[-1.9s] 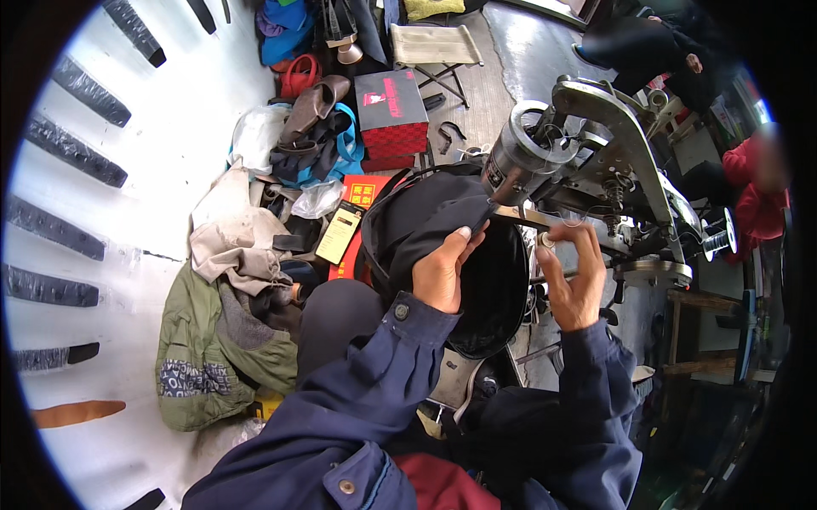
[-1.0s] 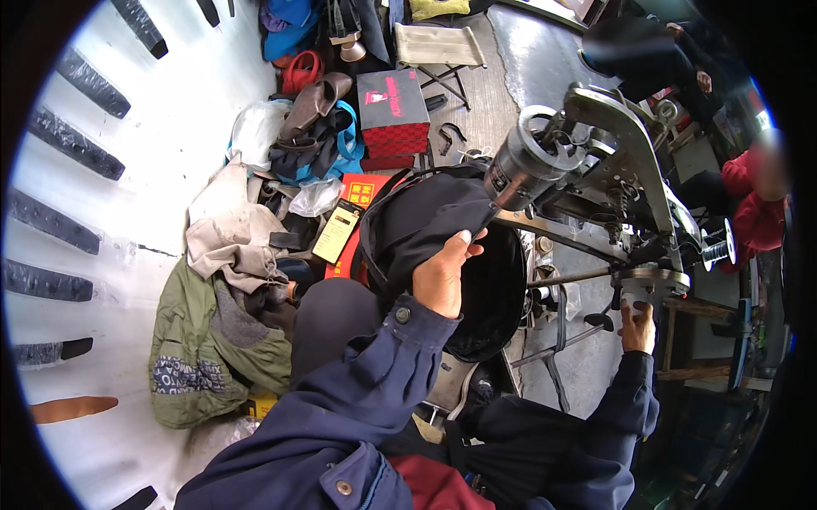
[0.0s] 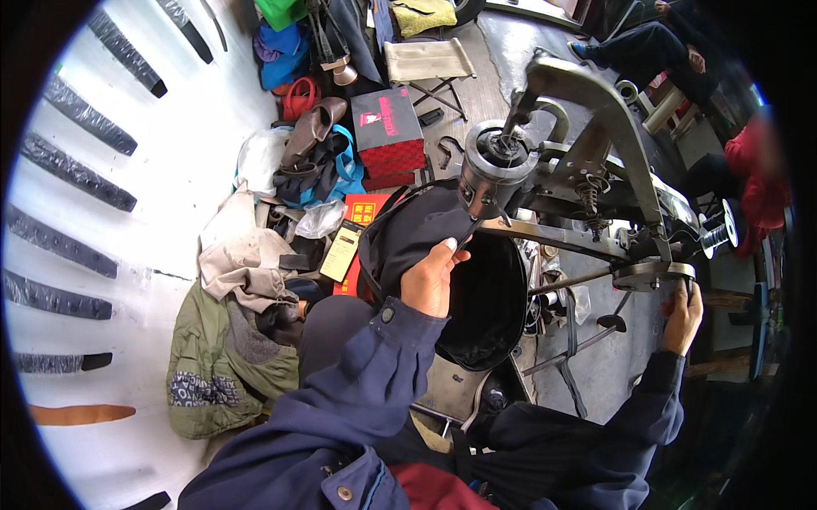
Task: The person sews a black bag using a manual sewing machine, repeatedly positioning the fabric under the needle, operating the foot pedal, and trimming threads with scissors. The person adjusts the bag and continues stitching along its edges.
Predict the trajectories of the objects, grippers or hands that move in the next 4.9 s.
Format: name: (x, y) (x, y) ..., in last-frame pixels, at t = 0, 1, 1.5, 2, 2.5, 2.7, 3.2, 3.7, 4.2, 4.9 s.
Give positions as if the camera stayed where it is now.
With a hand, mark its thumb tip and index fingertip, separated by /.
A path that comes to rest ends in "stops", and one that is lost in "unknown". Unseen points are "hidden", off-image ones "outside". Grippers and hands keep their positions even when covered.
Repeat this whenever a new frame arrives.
left hand: (448, 242)/(457, 232) (448, 240)/(458, 235) (448, 233)/(458, 227) (450, 232)/(464, 231) (451, 232)/(463, 232) (452, 229)/(466, 229) (454, 226)/(468, 226) (456, 224)/(468, 227) stops
right hand: (682, 284)/(675, 293) (656, 297)/(655, 299) (627, 297)/(628, 300) (608, 299)/(609, 307) (618, 294)/(616, 301) (673, 287)/(669, 294) (659, 293)/(656, 297) (639, 290)/(636, 297) (615, 297)/(615, 301) (682, 286)/(677, 290)

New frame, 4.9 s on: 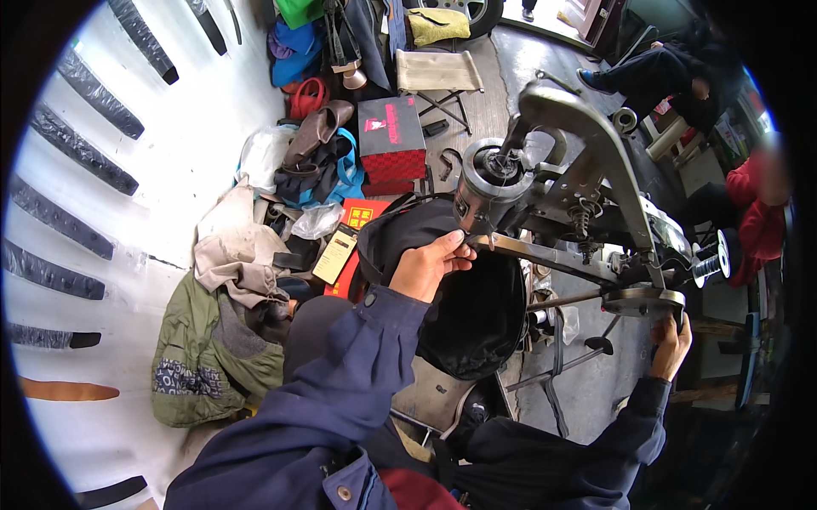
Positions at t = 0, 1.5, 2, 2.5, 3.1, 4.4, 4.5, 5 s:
left hand: (455, 234)/(466, 242) (454, 236)/(463, 249) (463, 249)/(476, 257) (440, 310)/(441, 313) (430, 273)/(423, 272) (433, 303)/(422, 300) stops
right hand: (671, 313)/(667, 317) (615, 316)/(614, 321) (542, 310)/(536, 311) (460, 240)/(453, 241) (425, 278)/(433, 278) (451, 294)/(453, 300) (450, 298)/(455, 299) (450, 293)/(453, 288)

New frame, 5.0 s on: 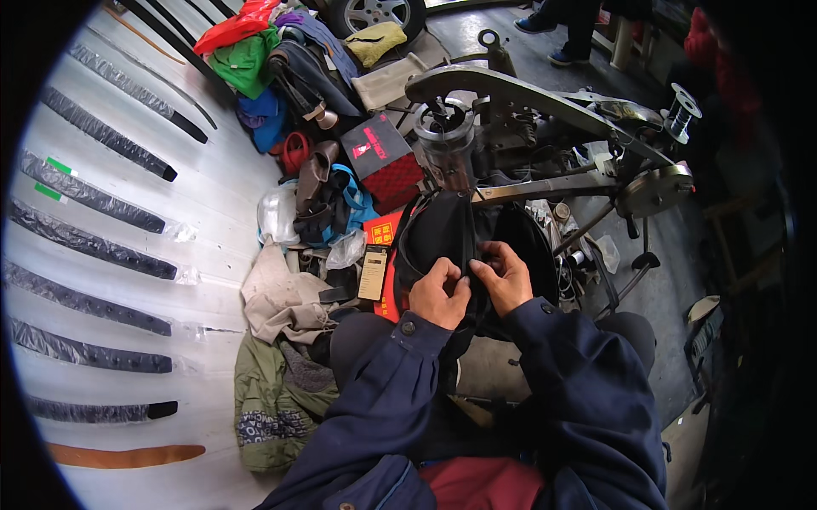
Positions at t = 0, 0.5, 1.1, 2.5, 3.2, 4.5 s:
black fabric bag: (465, 250) (466, 250) (473, 250) (471, 253) (490, 256) (444, 241)
left hand: (464, 277)/(454, 280) (466, 279)/(454, 281) (473, 287)/(463, 286) (454, 263)/(469, 258) (418, 231)/(426, 230) (449, 258)/(453, 239)
right hand: (476, 261)/(478, 257) (478, 262)/(485, 260) (470, 266)/(473, 267) (466, 276)/(466, 276) (479, 253)/(479, 238) (472, 227)/(469, 226)

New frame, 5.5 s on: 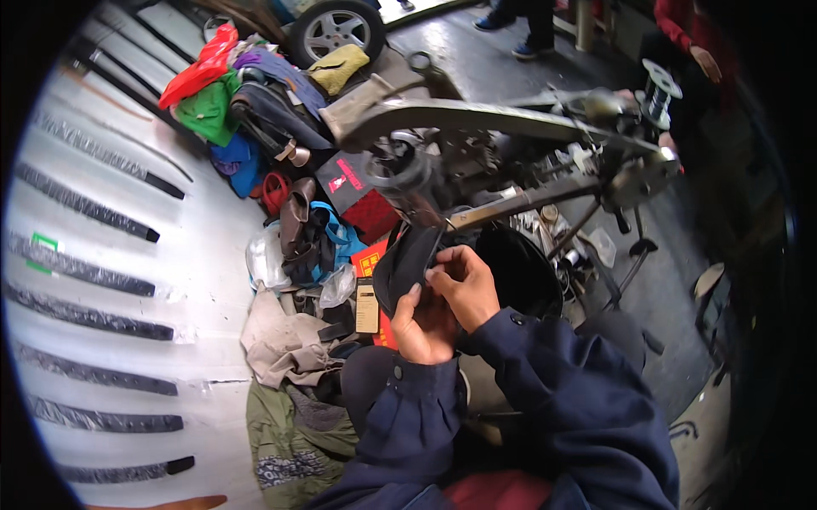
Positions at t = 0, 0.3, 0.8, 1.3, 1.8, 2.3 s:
black fabric bag: (457, 274) (459, 274) (445, 270) (430, 271) (428, 270) (426, 278)
left hand: (412, 291)/(427, 272) (411, 290)/(423, 272) (421, 290)/(424, 269) (429, 289)/(431, 275) (433, 287)/(421, 269) (437, 289)/(432, 266)
right hand: (430, 273)/(439, 263) (430, 268)/(429, 260) (443, 262)/(436, 258) (439, 256)/(450, 269) (480, 242)/(477, 236) (473, 216)/(489, 204)

